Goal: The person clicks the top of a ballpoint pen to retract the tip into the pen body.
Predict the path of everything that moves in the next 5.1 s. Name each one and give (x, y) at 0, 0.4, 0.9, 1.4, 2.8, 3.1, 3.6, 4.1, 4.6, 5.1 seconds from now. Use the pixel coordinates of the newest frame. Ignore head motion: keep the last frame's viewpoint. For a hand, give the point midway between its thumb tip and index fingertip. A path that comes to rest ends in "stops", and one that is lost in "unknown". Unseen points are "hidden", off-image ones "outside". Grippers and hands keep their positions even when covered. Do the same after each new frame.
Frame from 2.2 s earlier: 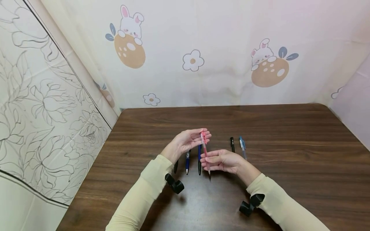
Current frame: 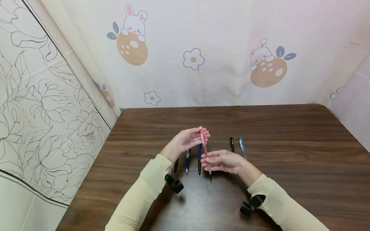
black pen: (232, 146) (232, 146) (232, 146) (232, 146) (232, 146) (232, 146) (232, 146) (232, 146) (232, 146) (233, 158)
left hand: (209, 129) (211, 133) (211, 138) (210, 141) (213, 144) (214, 145) (216, 147) stops
right hand: (209, 160) (209, 159) (210, 159) (210, 159) (221, 157) (225, 157) (231, 158) (236, 157) (239, 161) (239, 163)

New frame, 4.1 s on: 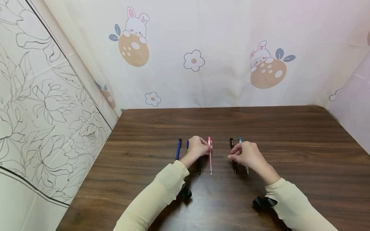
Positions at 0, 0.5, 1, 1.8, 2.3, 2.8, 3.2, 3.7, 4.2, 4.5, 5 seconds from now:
black pen: (234, 155) (234, 155) (234, 155) (232, 155) (231, 155) (227, 151) (226, 152) (225, 153) (218, 154) (215, 154) (213, 154)
left hand: (217, 149) (218, 151) (217, 150) (214, 148) (214, 148) (211, 145) (210, 145) (209, 143) (210, 140) (210, 139) (211, 135)
right hand: (236, 157) (240, 161) (239, 163) (239, 161) (237, 161) (234, 156) (232, 155) (230, 158) (226, 158) (224, 158) (222, 160)

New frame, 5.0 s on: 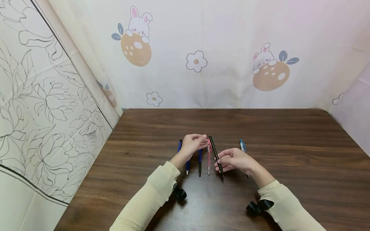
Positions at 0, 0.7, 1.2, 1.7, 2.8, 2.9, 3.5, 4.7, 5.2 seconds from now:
black pen: (217, 158) (214, 158) stops
right hand: (223, 162) (221, 164) (219, 164) (215, 163) stops

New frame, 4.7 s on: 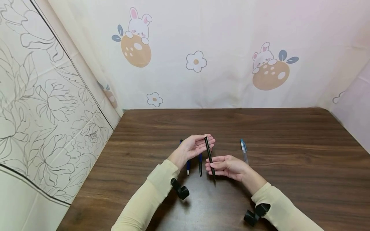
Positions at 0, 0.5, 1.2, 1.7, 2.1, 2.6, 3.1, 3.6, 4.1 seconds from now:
left hand: (214, 135) (214, 134) (213, 135) (213, 134) (214, 134) (214, 134) (213, 138) (215, 143) (216, 144)

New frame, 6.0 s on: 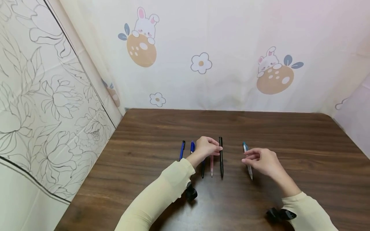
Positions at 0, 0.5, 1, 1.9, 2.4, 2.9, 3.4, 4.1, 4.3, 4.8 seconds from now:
clear pen with light blue top: (248, 160) (248, 160) (248, 160) (249, 161) (249, 161) (244, 160) (239, 158) (230, 158) stops
left hand: (228, 149) (229, 152) (230, 153) (226, 152) (224, 151) (228, 151) (228, 148) (229, 144) (230, 142) (230, 138)
right hand: (250, 159) (255, 160) (257, 166) (256, 169) (256, 168) (251, 166) (245, 164) (238, 164) (237, 163) (236, 161)

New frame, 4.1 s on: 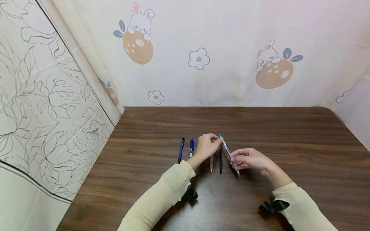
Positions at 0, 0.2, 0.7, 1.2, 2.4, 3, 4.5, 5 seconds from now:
clear pen with light blue top: (229, 155) (228, 154) (228, 154) (225, 150) (218, 152) (218, 155) (216, 159) (215, 159)
left hand: (228, 140) (229, 138) (229, 135) (226, 129) (224, 129) (224, 132) (221, 136) (221, 135)
right hand: (237, 160) (236, 160) (235, 157) (233, 153) (225, 158) (224, 161) (221, 165) (221, 164)

